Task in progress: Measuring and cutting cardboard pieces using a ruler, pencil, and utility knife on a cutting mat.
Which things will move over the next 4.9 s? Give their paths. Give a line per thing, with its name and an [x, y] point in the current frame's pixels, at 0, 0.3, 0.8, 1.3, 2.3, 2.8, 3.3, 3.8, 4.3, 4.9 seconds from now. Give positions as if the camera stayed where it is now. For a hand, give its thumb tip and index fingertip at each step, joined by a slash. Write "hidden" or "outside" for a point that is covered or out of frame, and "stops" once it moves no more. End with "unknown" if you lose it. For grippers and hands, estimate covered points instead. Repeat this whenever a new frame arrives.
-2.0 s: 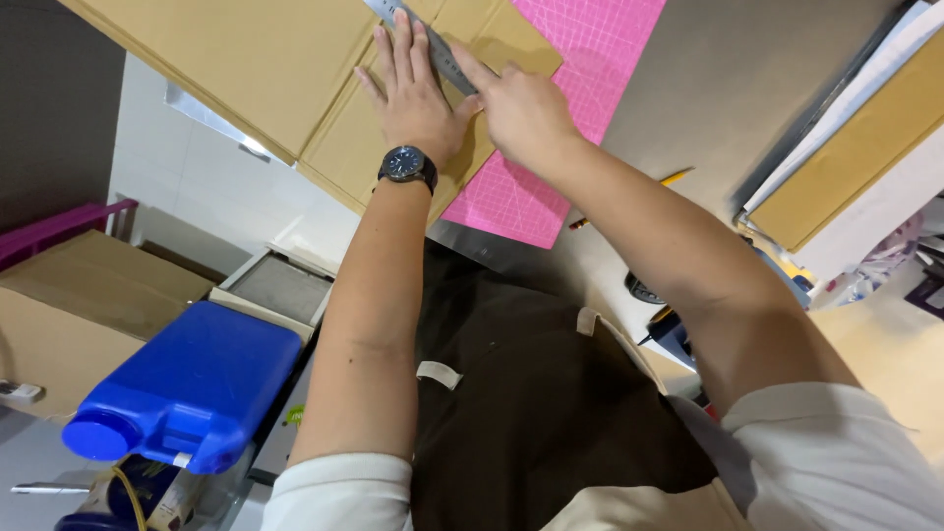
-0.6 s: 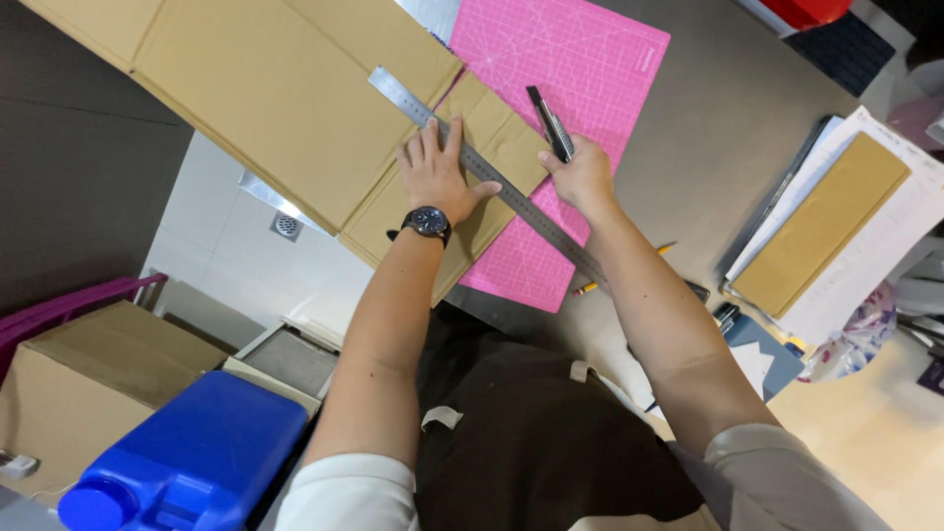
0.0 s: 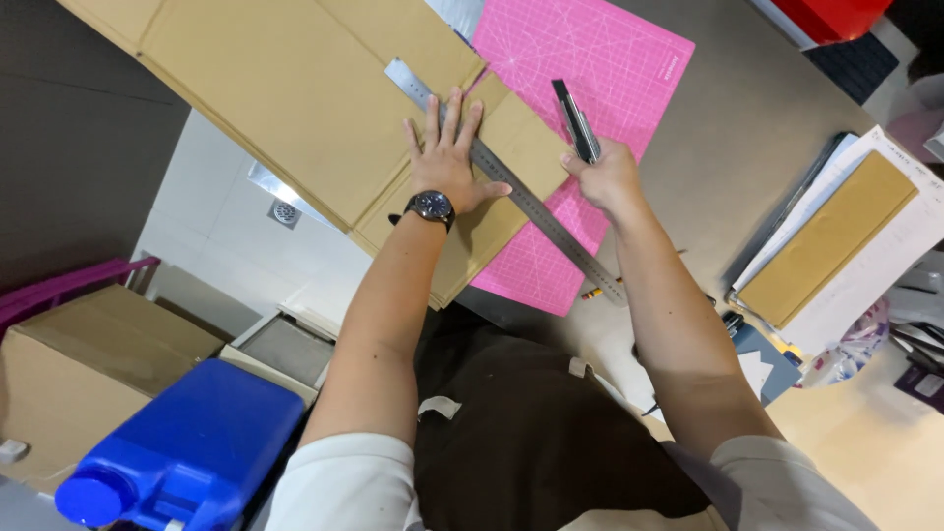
black and silver utility knife: [578, 125] [582, 130] [526, 88] [520, 90] [520, 93] [517, 90] [579, 88] [624, 172] [890, 281] [539, 207]
small rectangular cardboard piece: [528, 148] [528, 148] [528, 148] [528, 148] [528, 148] [528, 148] [528, 148] [598, 159] [832, 246] [832, 246]
left hand: [513, 188]/[480, 102] [514, 187]/[475, 99] [516, 185]/[460, 97] [517, 186]/[461, 97] [516, 186]/[461, 97] [515, 185]/[462, 96] [508, 187]/[457, 96] [521, 197]/[466, 93] [519, 190]/[466, 91] [428, 156]/[415, 125]
right hand: [564, 156]/[572, 159] [567, 149]/[587, 130] [525, 100]/[511, 98] [538, 80]/[506, 91] [531, 83]/[501, 93] [541, 85]/[502, 92] [572, 114]/[597, 90] [607, 193]/[615, 186] [859, 275]/[872, 279] [537, 229]/[554, 198]

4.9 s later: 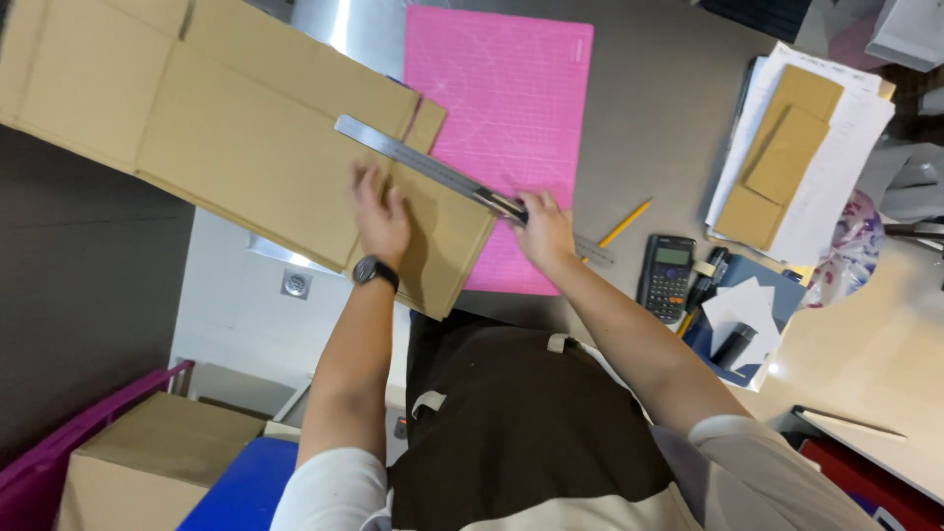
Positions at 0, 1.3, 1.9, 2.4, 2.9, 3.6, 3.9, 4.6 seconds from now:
large flattened cardboard box: [221, 140] [293, 97] [333, 134] [364, 163] [395, 178] [366, 149] stops
steel ruler: [472, 189] [558, 164] [585, 232] [598, 184] [643, 173] [514, 216] [520, 234] [523, 270]
black and silver utility knife: [506, 207] [583, 270] [602, 304] [608, 247] [635, 244] [534, 283] [523, 303] [508, 342]
left hand: [394, 189]/[376, 166] [274, 180]/[254, 178] [312, 204]/[294, 202] [347, 238]/[332, 237] [379, 257]/[369, 258] [342, 233]/[332, 232] [348, 247]/[338, 261] [435, 264]/[432, 253]
right hand: [510, 226]/[517, 195] [562, 273]/[588, 272] [590, 312]/[611, 308] [598, 261]/[615, 250] [625, 259]/[649, 251] [526, 297]/[544, 277] [510, 312]/[533, 296] [495, 354]/[521, 340]

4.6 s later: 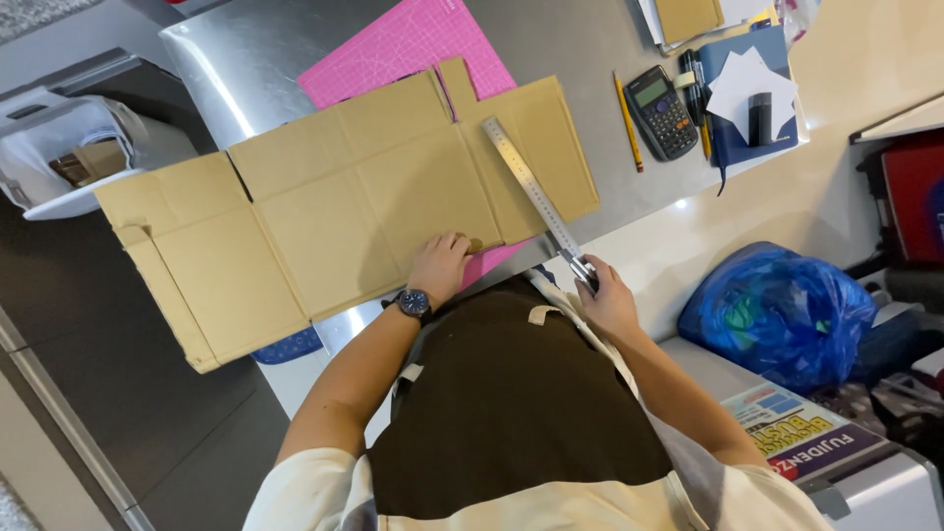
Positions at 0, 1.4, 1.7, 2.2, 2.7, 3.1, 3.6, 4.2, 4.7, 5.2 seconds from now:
large flattened cardboard box: [347, 214] [271, 185] [312, 236] [331, 221] [340, 213] [347, 207] [347, 207] [347, 207] [317, 229] [277, 241]
steel ruler: [543, 204] [512, 189] [552, 186] [553, 178] [559, 179] [556, 174] [560, 172] [559, 181] [560, 193] [515, 209]
black and silver utility knife: [578, 267] [570, 219] [586, 253] [583, 235] [583, 212] [577, 209] [573, 206] [582, 212] [603, 220] [547, 210]
left hand: [473, 256]/[464, 249] [372, 275]/[367, 271] [443, 266]/[435, 263] [477, 243]/[467, 241] [492, 152]/[488, 98] [501, 157]/[483, 80] [501, 159]/[482, 75] [501, 156]/[484, 83] [446, 271]/[455, 250] [408, 316]/[422, 293]
right hand: [576, 283]/[587, 257] [570, 234]/[576, 211] [582, 269]/[593, 237] [582, 250]/[591, 224] [585, 225]/[589, 196] [580, 223]/[584, 193] [580, 222]/[580, 191] [584, 226]/[586, 198] [597, 232]/[602, 207] [553, 221]/[544, 199]

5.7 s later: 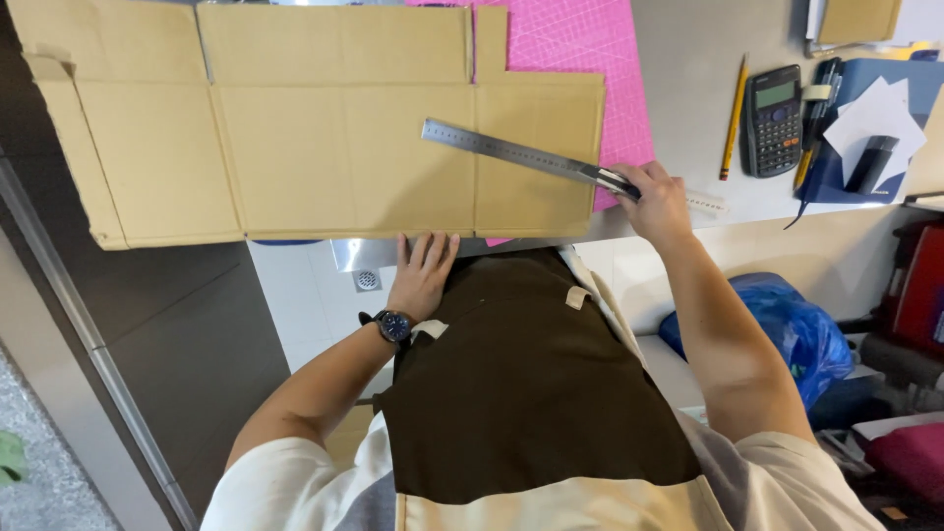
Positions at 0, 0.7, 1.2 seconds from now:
left hand: [440, 264]/[457, 237] [452, 255]/[474, 237] [460, 265]/[473, 255]

